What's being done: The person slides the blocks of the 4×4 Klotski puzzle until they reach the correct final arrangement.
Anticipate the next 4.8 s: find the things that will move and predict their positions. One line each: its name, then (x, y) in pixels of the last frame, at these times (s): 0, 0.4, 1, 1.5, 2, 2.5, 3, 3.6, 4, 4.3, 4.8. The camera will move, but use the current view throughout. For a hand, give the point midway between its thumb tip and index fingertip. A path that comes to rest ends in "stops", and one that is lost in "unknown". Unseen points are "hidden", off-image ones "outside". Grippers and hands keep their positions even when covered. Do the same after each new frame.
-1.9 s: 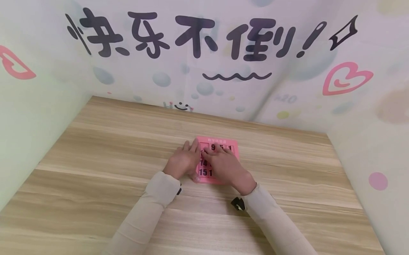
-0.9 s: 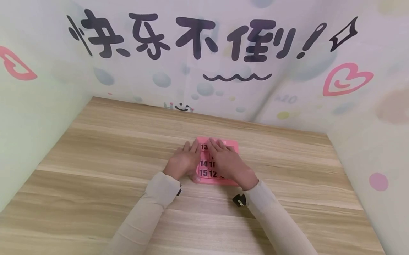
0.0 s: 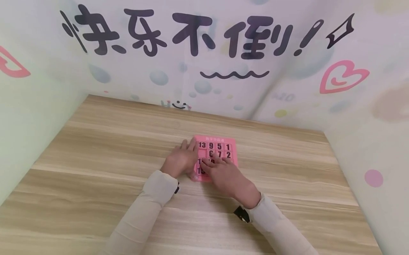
pink number 14 tile: (201, 161) (201, 158) (202, 153) stops
pink number 15 tile: (201, 171) (201, 171) (201, 171) (201, 171) (201, 170) (201, 168) (201, 163) stops
pink number 12 tile: (210, 172) (210, 172) (210, 172) (210, 172) (210, 172) (210, 172) (210, 172) (210, 172) (210, 171) (205, 171) (201, 171)
right hand: (204, 169) (204, 166) (204, 161) (207, 171) (205, 178) (204, 176) (204, 171) (213, 170) (215, 180) (210, 180) (205, 182)

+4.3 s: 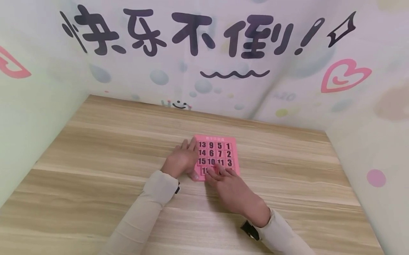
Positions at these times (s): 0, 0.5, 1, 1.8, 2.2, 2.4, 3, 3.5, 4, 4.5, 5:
pink number 8 tile: (221, 171) (221, 171) (221, 171) (222, 171) (220, 171) (216, 171) (212, 171) stops
pink number 4 tile: hidden (231, 171) (231, 171) (231, 171) (231, 171) (231, 171) (231, 171) (230, 172) (225, 171) (222, 171) (222, 172)
right hand: (210, 181) (205, 182) (223, 168) (226, 177) (220, 182) (217, 182) (221, 178) (228, 179) (225, 181) (222, 180) (221, 178)

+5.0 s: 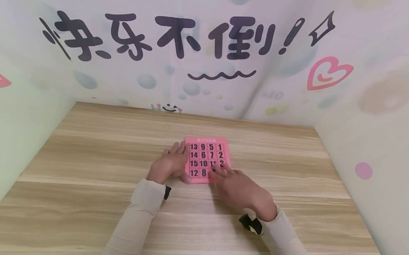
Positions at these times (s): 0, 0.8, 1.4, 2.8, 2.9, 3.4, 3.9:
pink number 3 tile: (222, 164) (222, 166) (223, 172) stops
pink number 2 tile: (220, 155) (220, 155) (220, 155) (222, 164) stops
right hand: (213, 179) (221, 172) (219, 179) (222, 168) (222, 170) (222, 157) (221, 156)

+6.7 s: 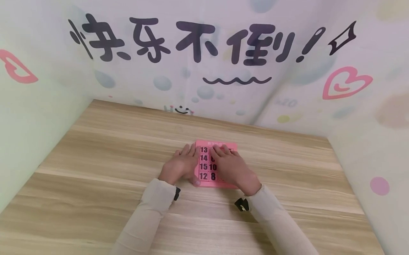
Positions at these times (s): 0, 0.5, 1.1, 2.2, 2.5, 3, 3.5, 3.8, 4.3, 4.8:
pink number 13 tile: (204, 149) (204, 149) (204, 149) (204, 150) (205, 149) (209, 150) (213, 150) stops
pink number 9 tile: (213, 150) (214, 151) (221, 151) hidden hidden hidden hidden (221, 151) stops
right hand: (213, 156) (214, 157) (218, 157) (206, 156) (206, 156) (209, 157) (214, 157) (209, 161) (206, 171) (205, 171)

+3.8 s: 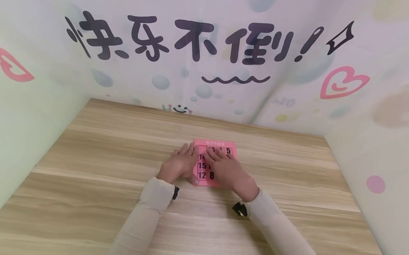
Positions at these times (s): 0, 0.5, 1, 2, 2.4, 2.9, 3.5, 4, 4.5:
pink number 14 tile: (202, 157) (202, 157) (202, 157) (202, 151) stops
pink number 15 tile: (202, 166) (202, 166) (202, 166) (202, 160) (202, 158) stops
right hand: (208, 161) (205, 170) (204, 170) (203, 165) (203, 160) (206, 159) (207, 177) (206, 184) (205, 182)

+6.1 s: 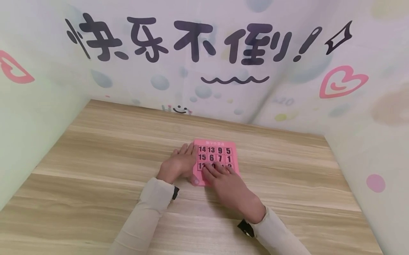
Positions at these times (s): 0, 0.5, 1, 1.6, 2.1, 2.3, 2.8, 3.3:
pink number 8 tile: (212, 176) (212, 176) (209, 175) (203, 175) stops
right hand: (207, 176) (218, 183) (216, 183) (208, 183) (210, 183) (216, 182) (224, 184) (219, 184)

